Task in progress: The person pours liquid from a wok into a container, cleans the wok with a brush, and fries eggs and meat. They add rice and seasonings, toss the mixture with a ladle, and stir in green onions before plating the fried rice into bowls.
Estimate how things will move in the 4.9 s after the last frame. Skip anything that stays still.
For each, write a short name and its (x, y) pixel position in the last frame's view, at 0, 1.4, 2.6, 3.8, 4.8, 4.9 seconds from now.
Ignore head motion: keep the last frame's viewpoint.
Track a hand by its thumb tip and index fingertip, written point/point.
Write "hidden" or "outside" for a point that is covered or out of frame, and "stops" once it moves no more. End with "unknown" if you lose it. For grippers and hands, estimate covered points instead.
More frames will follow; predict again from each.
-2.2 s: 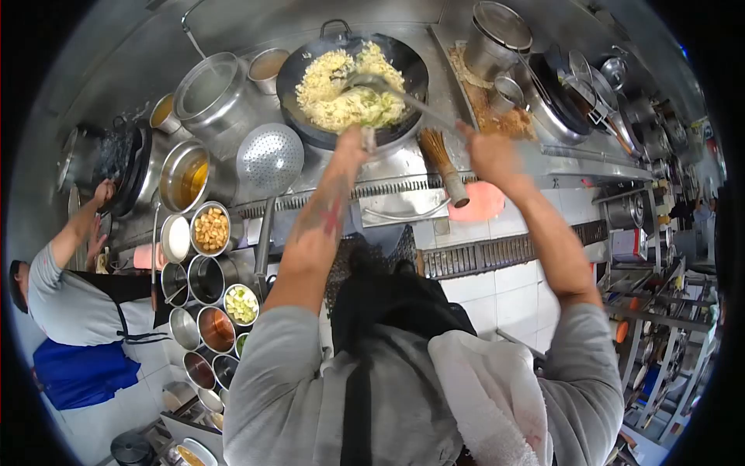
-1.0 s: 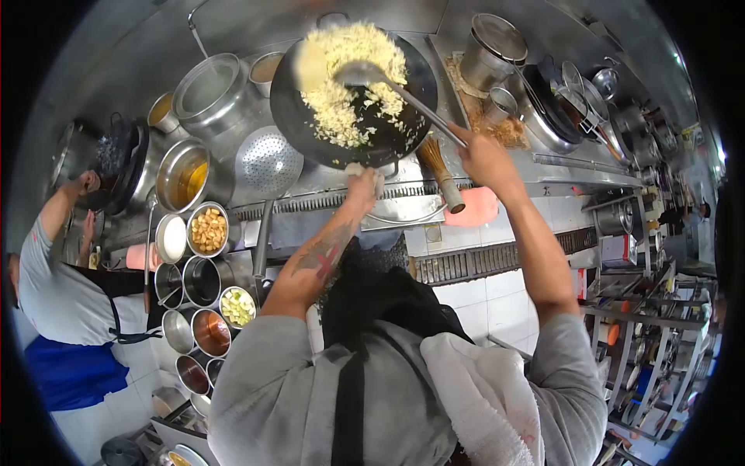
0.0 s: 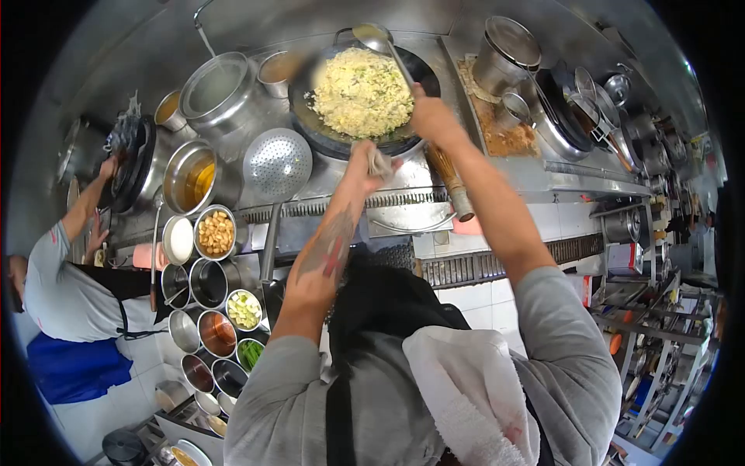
long steel ladle with wooden grip: (398, 63) (433, 124) (426, 114) (415, 105) (398, 68) (397, 75)
small beige cloth: (377, 162) (371, 166) (370, 148) (376, 188) (369, 169) (377, 149)
left hand: (374, 143)/(384, 145) (365, 154)/(369, 156) (365, 132)/(370, 136) (378, 168)/(383, 170) (363, 145)/(379, 147) (369, 131)/(379, 136)
right hand: (417, 111)/(415, 92) (497, 157)/(475, 136) (492, 167)/(483, 143) (470, 171)/(464, 150) (419, 109)/(418, 92) (413, 119)/(413, 100)

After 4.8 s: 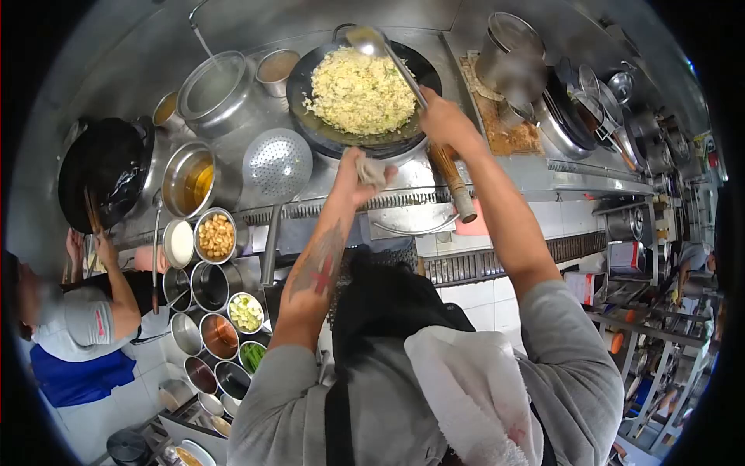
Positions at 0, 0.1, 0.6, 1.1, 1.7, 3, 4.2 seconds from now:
black wok: (363, 96) (366, 96) (369, 141) (354, 109) (361, 120) (411, 109) (525, 383)
long steel ladle with wooden grip: (399, 68) (398, 74) (533, 181) (466, 138) (441, 161) (436, 221) outside
small beige cloth: (370, 171) (378, 150) (378, 218) (354, 183) (367, 194) (356, 196) (484, 341)
left hand: (363, 147)/(380, 148) (370, 132)/(380, 137) (371, 179)/(374, 180) (358, 173)/(362, 173) (371, 176)/(372, 172) (364, 181)/(370, 186) (496, 317)/(493, 320)
right hand: (421, 110)/(420, 92) (414, 120)/(415, 100) (612, 231)/(597, 200) (541, 186)/(523, 157) (464, 228)/(469, 207) (434, 247)/(424, 235) (531, 446)/(528, 444)

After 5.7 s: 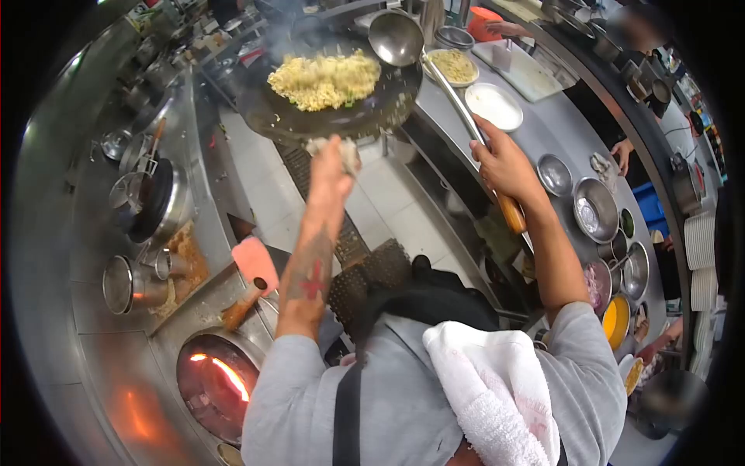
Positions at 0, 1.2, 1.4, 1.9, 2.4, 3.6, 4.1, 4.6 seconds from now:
black wok: (329, 89) (439, 167) (417, 171) (351, 119) (339, 111) (400, 125) (400, 74) (386, 30)
long steel ladle with wooden grip: (448, 93) (519, 123) (530, 105) (446, 148) (415, 113) (544, 126) (548, 95) (488, 55)
small beige cloth: (339, 153) (404, 233) (384, 242) (361, 162) (347, 195) (379, 191) (380, 118) (367, 63)
left hand: (336, 134)/(341, 139) (409, 219)/(414, 221) (390, 223)/(396, 227) (358, 158)/(364, 158) (359, 186)/(354, 184) (378, 173)/(383, 176) (380, 104)/(387, 109) (370, 53)/(373, 58)
right hand: (472, 144)/(476, 125) (525, 153)/(528, 140) (530, 162)/(538, 140) (473, 213)/(473, 187) (434, 141)/(437, 120) (553, 149)/(551, 144) (557, 115)/(554, 111) (496, 86)/(500, 76)

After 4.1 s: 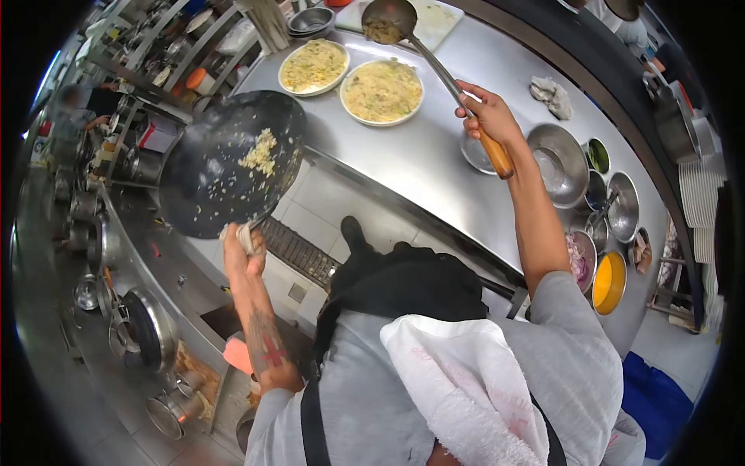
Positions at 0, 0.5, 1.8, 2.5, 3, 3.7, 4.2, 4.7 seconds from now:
black wok: (233, 164) (200, 102) (188, 88) (185, 67) (182, 64) (232, 300) (284, 462) (297, 460)
long steel ladle with wooden grip: (436, 68) (330, 49) (235, 59) (278, 79) (288, 62) (245, 171) (184, 364) (282, 463)
small beige cloth: (242, 238) (203, 161) (201, 144) (200, 121) (204, 105) (269, 370) (299, 446) (340, 436)
left hand: (234, 218)/(243, 222) (200, 145)/(205, 150) (199, 129)/(202, 131) (199, 107)/(201, 108) (201, 95)/(204, 97) (250, 357)/(263, 348) (292, 453)/(291, 450) (332, 443)/(327, 437)
right hand: (460, 97)/(455, 85) (357, 90)/(358, 69) (258, 86)/(254, 66) (331, 100)/(315, 81) (348, 93)/(331, 74) (328, 202)/(328, 199) (231, 323)/(228, 322) (267, 428)/(266, 444)

